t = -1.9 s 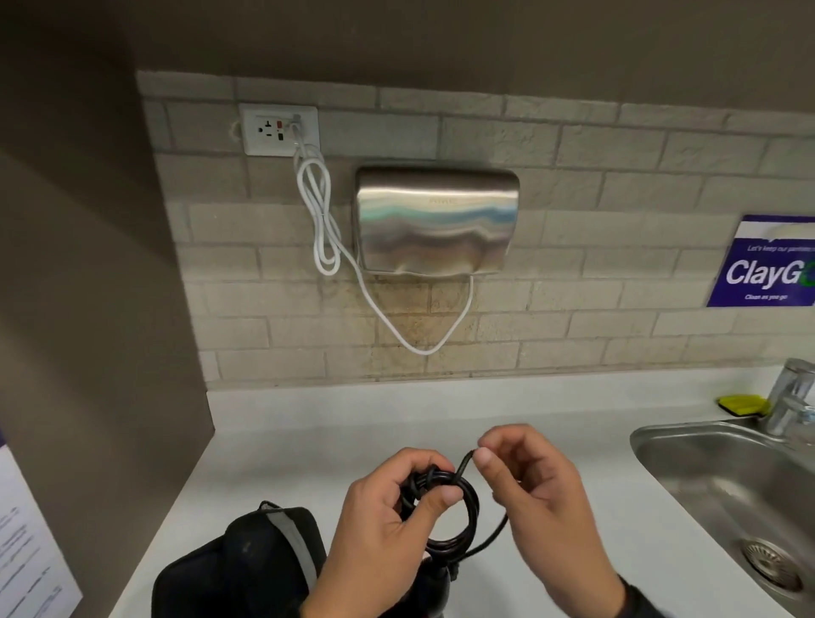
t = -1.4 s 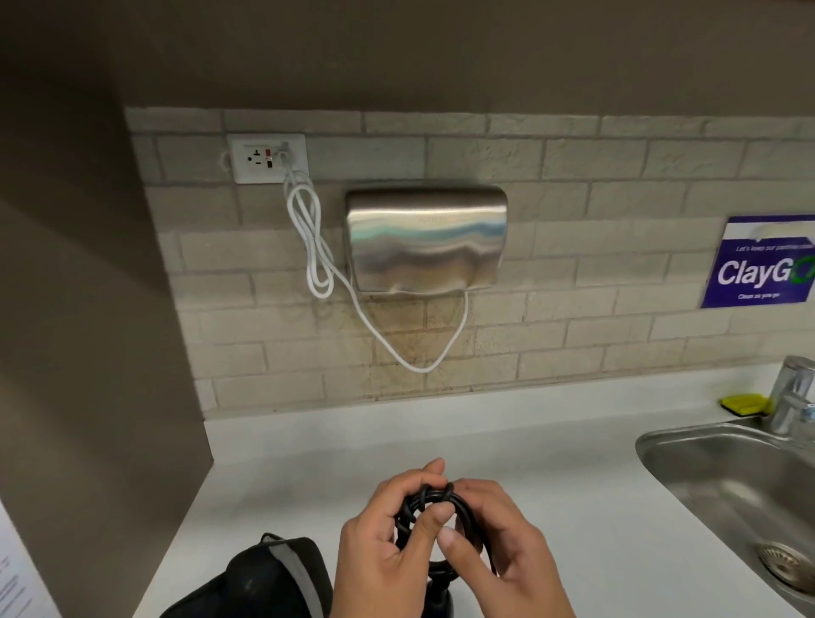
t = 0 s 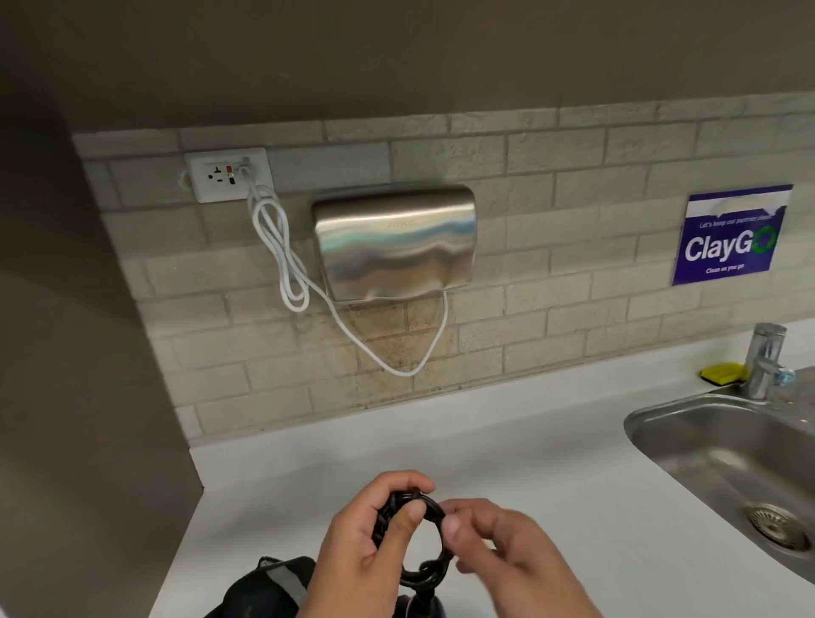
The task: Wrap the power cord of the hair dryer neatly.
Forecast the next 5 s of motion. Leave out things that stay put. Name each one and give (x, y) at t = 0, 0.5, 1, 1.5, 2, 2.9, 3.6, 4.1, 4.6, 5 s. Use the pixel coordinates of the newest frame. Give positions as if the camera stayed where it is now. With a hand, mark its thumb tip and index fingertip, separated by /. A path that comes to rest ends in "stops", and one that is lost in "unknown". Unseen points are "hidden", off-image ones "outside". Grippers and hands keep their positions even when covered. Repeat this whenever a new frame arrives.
black hair dryer with power cord: (425, 604) (442, 609) (473, 611) (476, 610) outside outside (442, 581) (464, 546) (443, 525) (473, 552)
left hand: (433, 506)/(436, 487) (451, 521)/(457, 495) (484, 545)/(474, 482) (467, 542)/(479, 489) (458, 538)/(474, 493) (460, 532)/(444, 509) (442, 514)/(433, 497) (439, 490)/(442, 497) (447, 480)/(437, 488) (447, 483)/(431, 469)
right hand: (440, 526)/(427, 536) (522, 522)/(496, 516) (552, 516)/(524, 417) (544, 453)/(545, 429) (519, 498)/(517, 460) (470, 480)/(460, 487) (429, 561)/(427, 536) (438, 588)/(440, 553) (439, 524)/(427, 545) (522, 496)/(501, 535)

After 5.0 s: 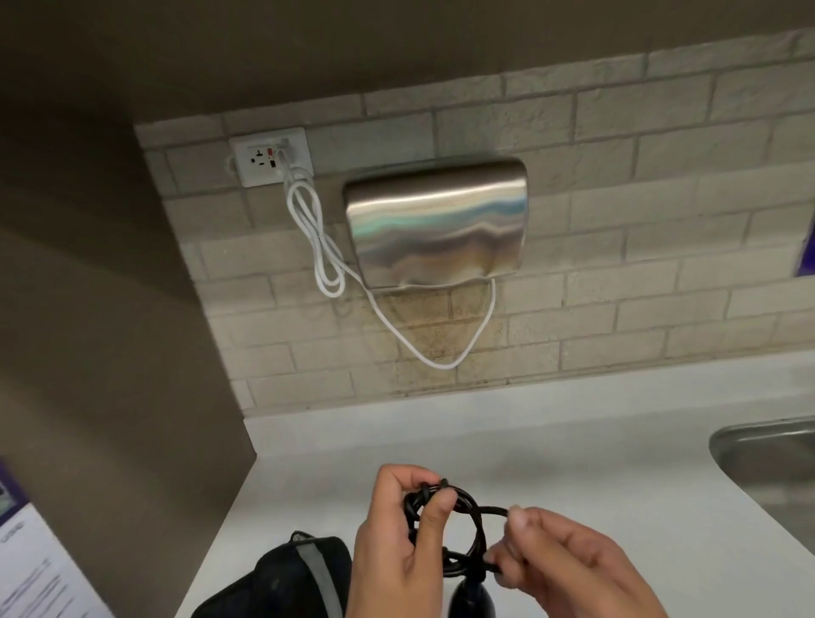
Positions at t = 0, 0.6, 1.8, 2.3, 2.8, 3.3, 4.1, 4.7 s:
black hair dryer with power cord: (471, 599) outside outside outside outside outside outside outside
left hand: (453, 510)/(441, 487) (507, 513)/(500, 482) (454, 532)/(432, 509) (433, 513)/(420, 502) (414, 503)/(406, 495) (416, 511)/(402, 508) (414, 523)/(426, 496) (413, 540)/(421, 500)
right hand: (527, 555)/(511, 581) (564, 492)/(559, 521) (464, 561)/(456, 521) (434, 564)/(432, 552) (424, 569)/(434, 550) (436, 552)/(442, 547) (420, 539)/(441, 564) (467, 507)/(451, 538)

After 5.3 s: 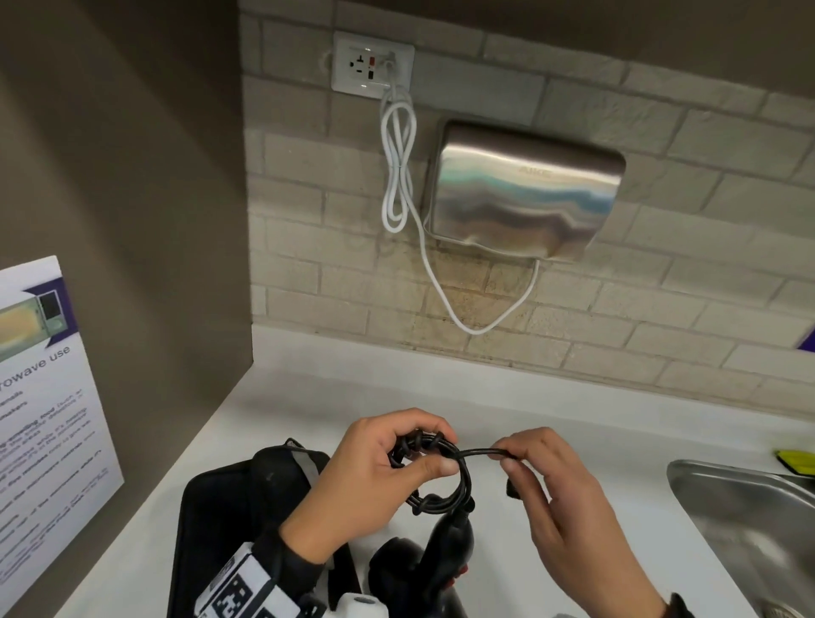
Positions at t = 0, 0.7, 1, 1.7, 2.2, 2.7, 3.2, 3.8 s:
black hair dryer with power cord: (439, 561) (449, 569) (450, 572) (449, 573) (449, 581) (444, 584) (442, 592) (447, 571)
left hand: (455, 464)/(456, 445) (464, 472)/(466, 451) (465, 472)/(466, 449) (466, 471)/(465, 454) (468, 476)/(464, 460) (445, 439)/(453, 461) (416, 416)/(454, 473) (484, 489)/(470, 459)
right hand: (510, 464)/(487, 460) (487, 455)/(479, 452) (507, 440)/(505, 441) (508, 449)/(507, 445) (503, 462)/(498, 460) (483, 481)/(477, 481) (467, 491)/(459, 491) (410, 591)/(429, 473)

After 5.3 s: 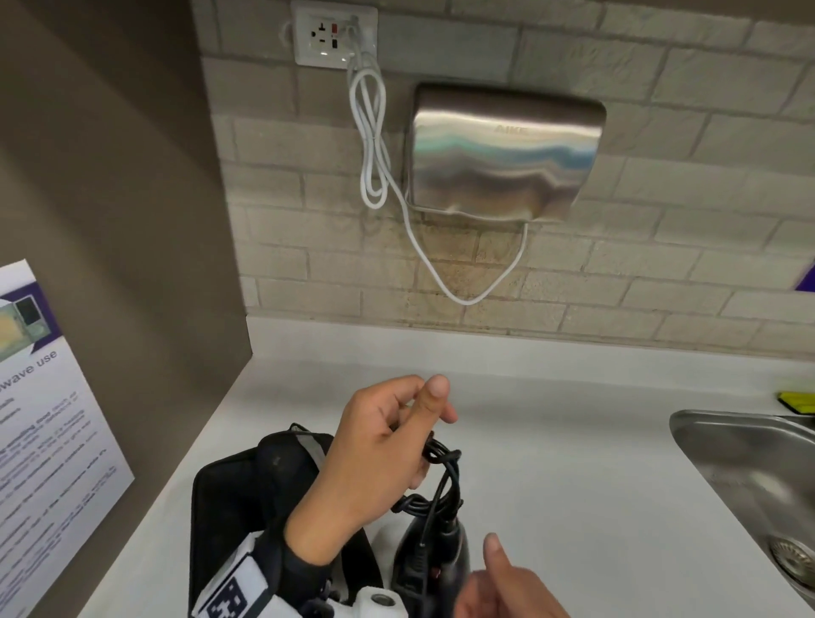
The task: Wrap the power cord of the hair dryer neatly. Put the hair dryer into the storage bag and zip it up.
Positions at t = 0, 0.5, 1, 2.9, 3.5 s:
black hair dryer with power cord: (430, 561) (503, 508) (549, 475) hidden (457, 444)
black zippered storage bag with gray strap: (259, 503) (259, 503) (259, 503) hidden (338, 537)

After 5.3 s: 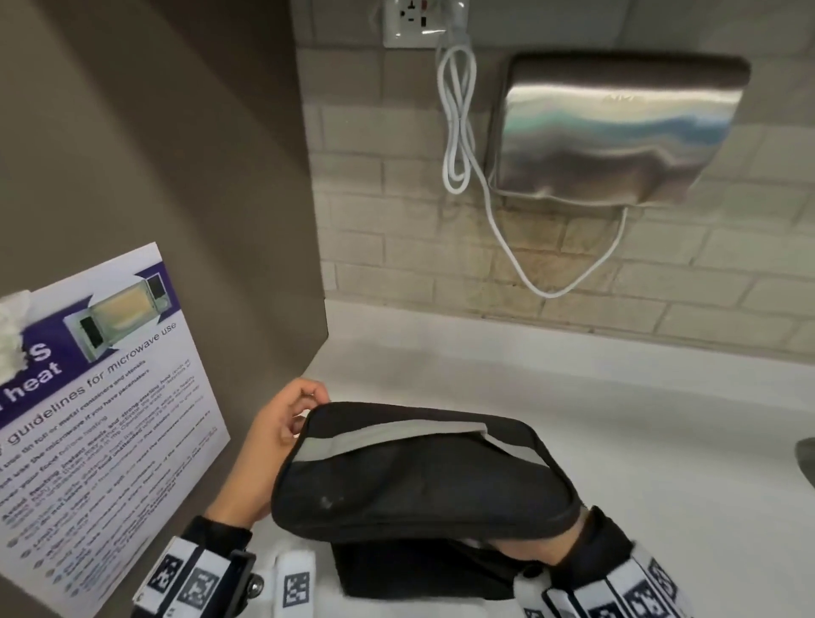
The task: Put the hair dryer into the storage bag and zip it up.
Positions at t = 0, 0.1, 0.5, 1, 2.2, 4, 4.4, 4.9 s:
black zippered storage bag with gray strap: hidden (432, 499) (431, 510) (429, 516) (427, 510) (415, 498) stops

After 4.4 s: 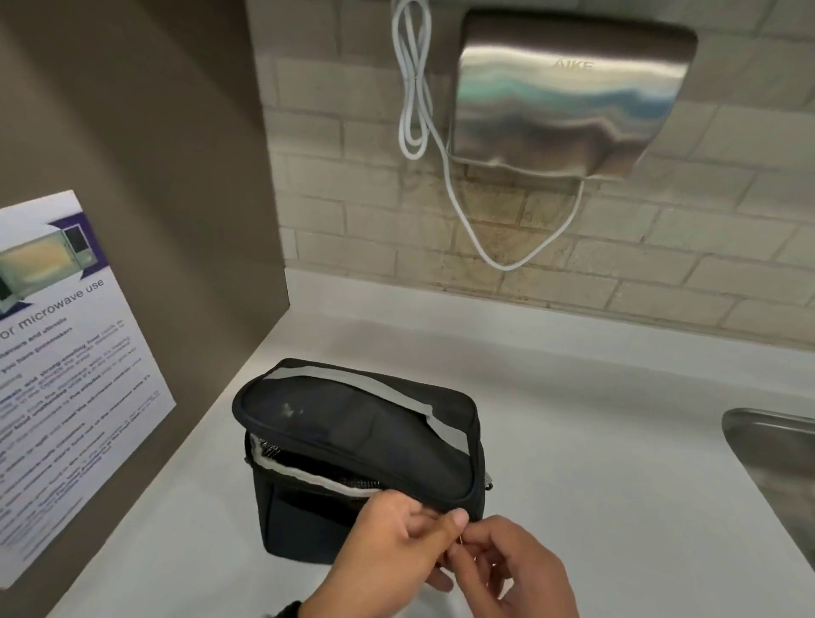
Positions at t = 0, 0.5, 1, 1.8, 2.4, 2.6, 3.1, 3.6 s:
black zippered storage bag with gray strap: (363, 459) (362, 460) (377, 468) (386, 459) (377, 479) (384, 478) (381, 484) (389, 495)
left hand: (462, 514)/(466, 526) (442, 536)/(449, 555) (287, 502)/(289, 513) (257, 518)/(252, 531) (246, 438)/(250, 438) (260, 413)/(264, 414) (256, 414)/(261, 401) (274, 610)/(267, 527)
right hand: (451, 570)/(450, 561) (459, 521)/(455, 511) (479, 504)/(482, 510) (293, 504)/(296, 501) (306, 510)/(304, 529) (310, 517)/(302, 527) (288, 533)/(283, 526) outside/(479, 549)

